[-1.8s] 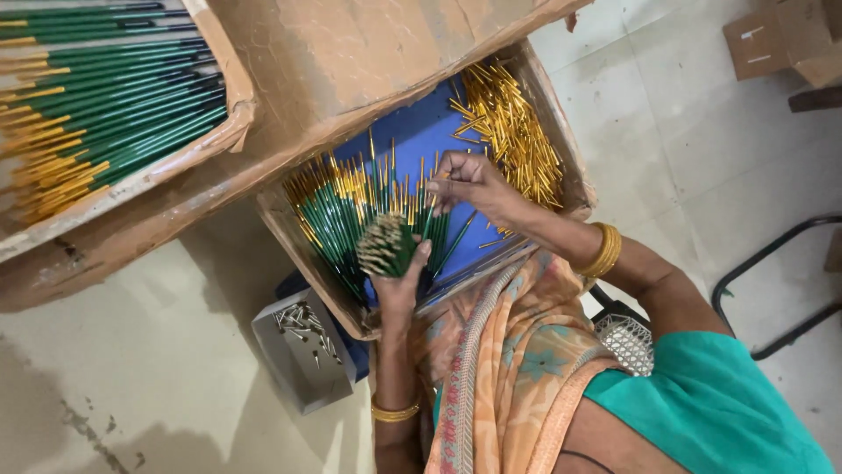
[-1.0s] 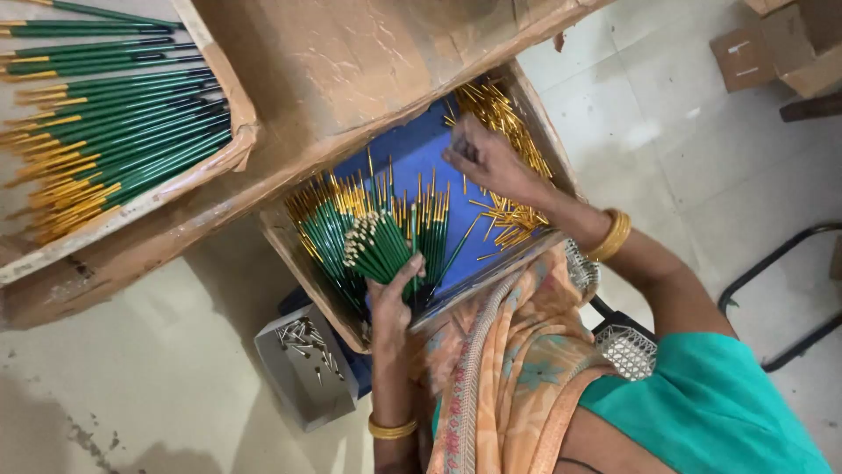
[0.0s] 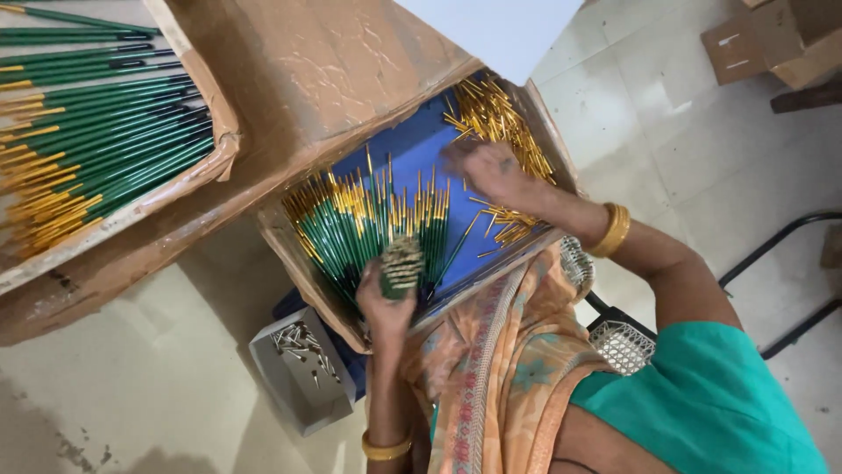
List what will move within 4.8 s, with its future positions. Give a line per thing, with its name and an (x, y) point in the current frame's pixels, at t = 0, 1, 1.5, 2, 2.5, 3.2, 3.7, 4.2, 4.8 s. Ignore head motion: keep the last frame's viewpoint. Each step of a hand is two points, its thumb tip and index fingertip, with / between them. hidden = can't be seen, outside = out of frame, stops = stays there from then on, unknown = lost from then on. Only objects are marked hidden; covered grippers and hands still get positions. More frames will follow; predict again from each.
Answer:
bundle of green brush handles: (401, 266) (379, 255) (391, 269) (360, 265) (373, 260) (364, 257) (380, 254) (378, 259) (361, 273)
left hand: (413, 274)/(399, 261) (417, 266)/(415, 261) (417, 266)/(408, 259) (398, 266)/(382, 253) (413, 261)/(403, 252) (401, 263)/(391, 256) (418, 262)/(416, 258) (416, 261)/(408, 256) (393, 272)/(387, 272)
right hand: (450, 170)/(448, 166) (437, 193)/(434, 196) (426, 207)/(428, 211) (412, 177)/(409, 175) (419, 205)/(420, 208) (442, 130)/(437, 119) (428, 193)/(427, 196) (427, 200)/(424, 202) (458, 180)/(448, 177)

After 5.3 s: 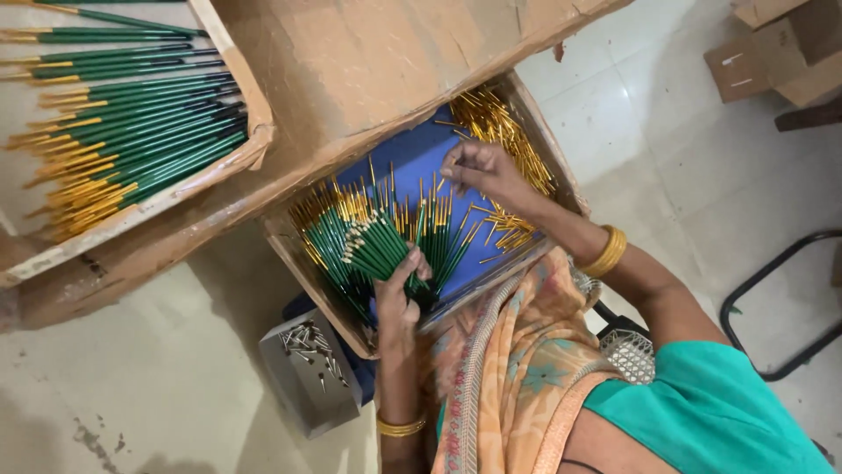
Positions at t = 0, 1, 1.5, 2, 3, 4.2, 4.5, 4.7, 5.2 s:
bundle of green brush handles: (379, 249) (371, 261) (388, 254) (383, 272) (373, 255) (369, 274) (382, 262) (383, 265) (396, 273)
left hand: (418, 255)/(412, 249) (410, 265)/(397, 252) (429, 262)/(419, 258) (411, 276)/(391, 273) (412, 259)/(409, 253) (401, 280)/(392, 272) (417, 268)/(415, 261) (420, 272)/(418, 266) (416, 274)/(406, 271)
right hand: (447, 173)/(446, 171) (430, 149)/(436, 145) (436, 201)/(433, 204) (442, 132)/(445, 122) (445, 151)/(441, 143) (416, 152)/(417, 150) (421, 190)/(418, 197) (426, 194)/(425, 202) (430, 185)/(432, 184)

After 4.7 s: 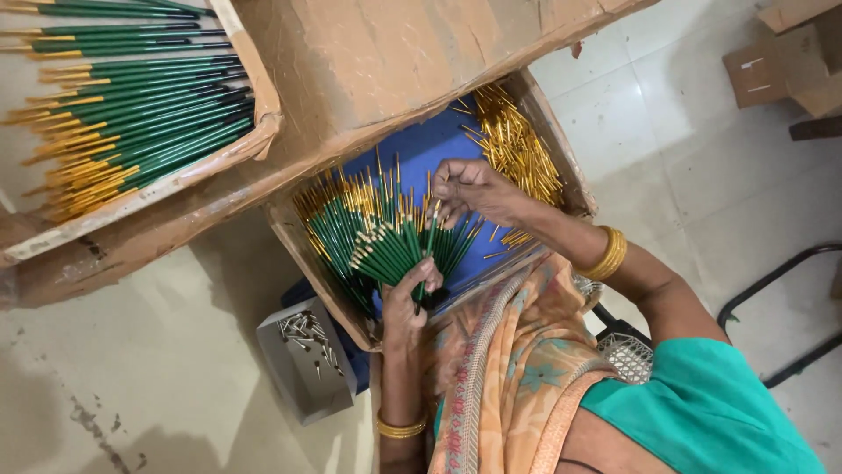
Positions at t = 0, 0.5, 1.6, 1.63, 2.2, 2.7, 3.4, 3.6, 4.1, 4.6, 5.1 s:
bundle of green brush handles: (391, 254) (403, 262) (420, 269) (412, 269) (375, 258) (393, 257) (375, 257) (382, 246) (384, 250) (377, 268) (389, 249)
left hand: (429, 263)/(427, 257) (423, 264)/(413, 262) (426, 269)/(416, 259) (422, 270)/(412, 260) (415, 260)/(410, 251) (434, 259)/(426, 249) (410, 260)/(403, 252) (418, 253)/(416, 249) (423, 256)/(421, 251) (408, 268)/(401, 260) (423, 256)/(423, 248)
right hand: (440, 185)/(438, 193) (443, 174)/(445, 174) (442, 185)/(444, 185) (445, 172)/(451, 168) (440, 161)/(438, 162) (440, 209)/(441, 212) (455, 137)/(458, 120) (443, 177)/(443, 177) (444, 198)/(443, 202) (443, 118)/(440, 104) (439, 193)/(439, 199)

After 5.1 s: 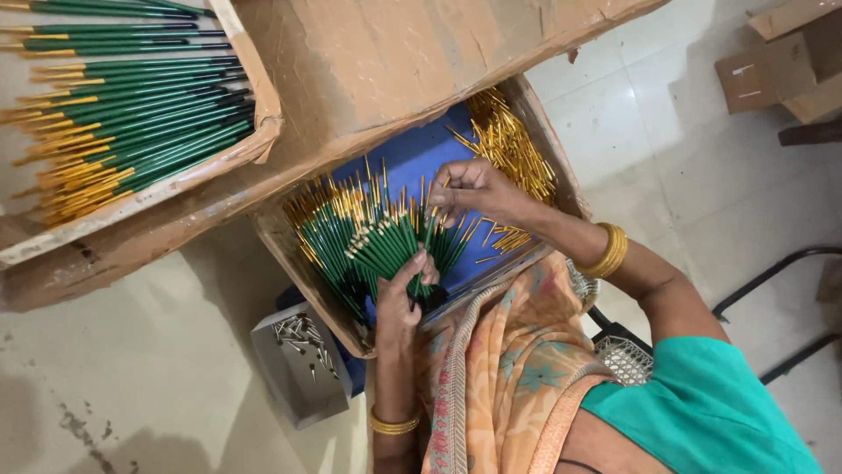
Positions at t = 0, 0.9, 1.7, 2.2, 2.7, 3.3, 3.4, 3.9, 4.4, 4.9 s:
bundle of green brush handles: (387, 249) (379, 251) (387, 271) (388, 243) (391, 253) (405, 255) (402, 253) (398, 266) (428, 281) (388, 271)
gold ferrule: hidden hidden hidden (447, 187) (451, 203) (462, 199) (454, 214) (440, 202) (444, 200) hidden
left hand: (421, 256)/(421, 248) (414, 257)/(414, 249) (414, 275)/(409, 271) (423, 251)/(424, 244) (432, 257)/(429, 249) (443, 254)/(439, 248) (443, 258)/(441, 250) (438, 254)/(430, 245) (443, 251)/(433, 250) (397, 268)/(390, 262)
right hand: (437, 193)/(437, 199) (438, 173)/(436, 173) (466, 139)/(467, 131) (448, 170)/(446, 174) (455, 184)/(454, 192) (458, 197)/(456, 202) (456, 197)/(452, 202) (450, 202)/(427, 204) (451, 207)/(435, 212) (597, 132)/(596, 138)

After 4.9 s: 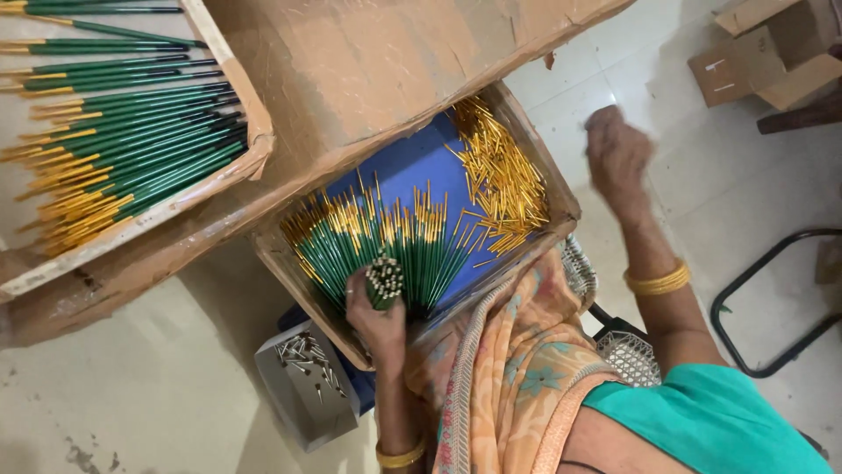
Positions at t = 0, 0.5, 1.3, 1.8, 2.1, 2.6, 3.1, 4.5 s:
bundle of green brush handles: (384, 282) (407, 270) (377, 253) (385, 273) (365, 270) (382, 254) (404, 269) (384, 276)
left hand: (392, 278)/(385, 273) (421, 280)/(403, 275) (414, 260)/(413, 252) (408, 277)/(400, 275) (398, 269)/(390, 260) (415, 258)/(416, 252) (417, 270)/(411, 267) (409, 279)/(399, 278)
right hand: (575, 133)/(575, 139) (451, 123)/(445, 104) (438, 182)/(434, 190) (423, 170)/(430, 160) (419, 150)/(422, 151) (436, 187)/(434, 191) (426, 181)/(436, 183) (436, 125)/(430, 117)

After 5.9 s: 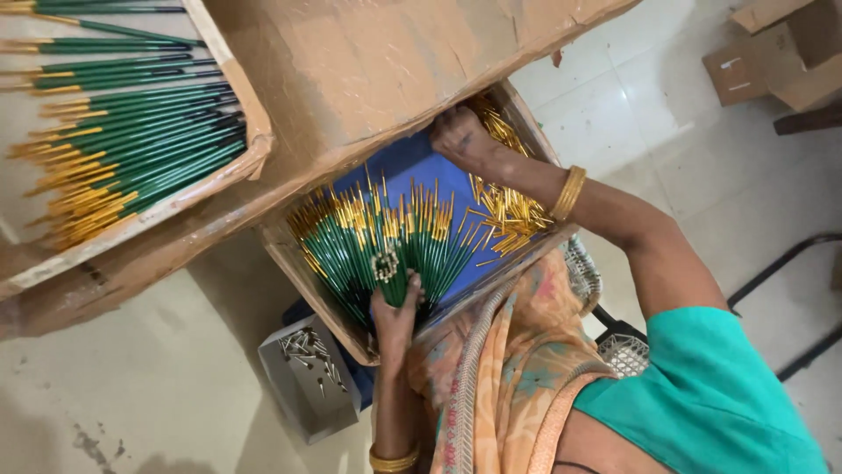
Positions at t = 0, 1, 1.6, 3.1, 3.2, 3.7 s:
bundle of green brush handles: (389, 275) (430, 271) (384, 263) (381, 245) (385, 243) (421, 264)
left hand: (418, 279)/(414, 277) (436, 269)/(429, 254) (424, 265)/(419, 256) (417, 252)/(413, 242) (421, 253)/(419, 243) (425, 271)/(418, 263)
right hand: (446, 135)/(442, 123) (450, 191)/(446, 190) (442, 186)/(438, 187) (459, 138)/(455, 135) (443, 165)/(441, 166) (447, 192)/(447, 192)

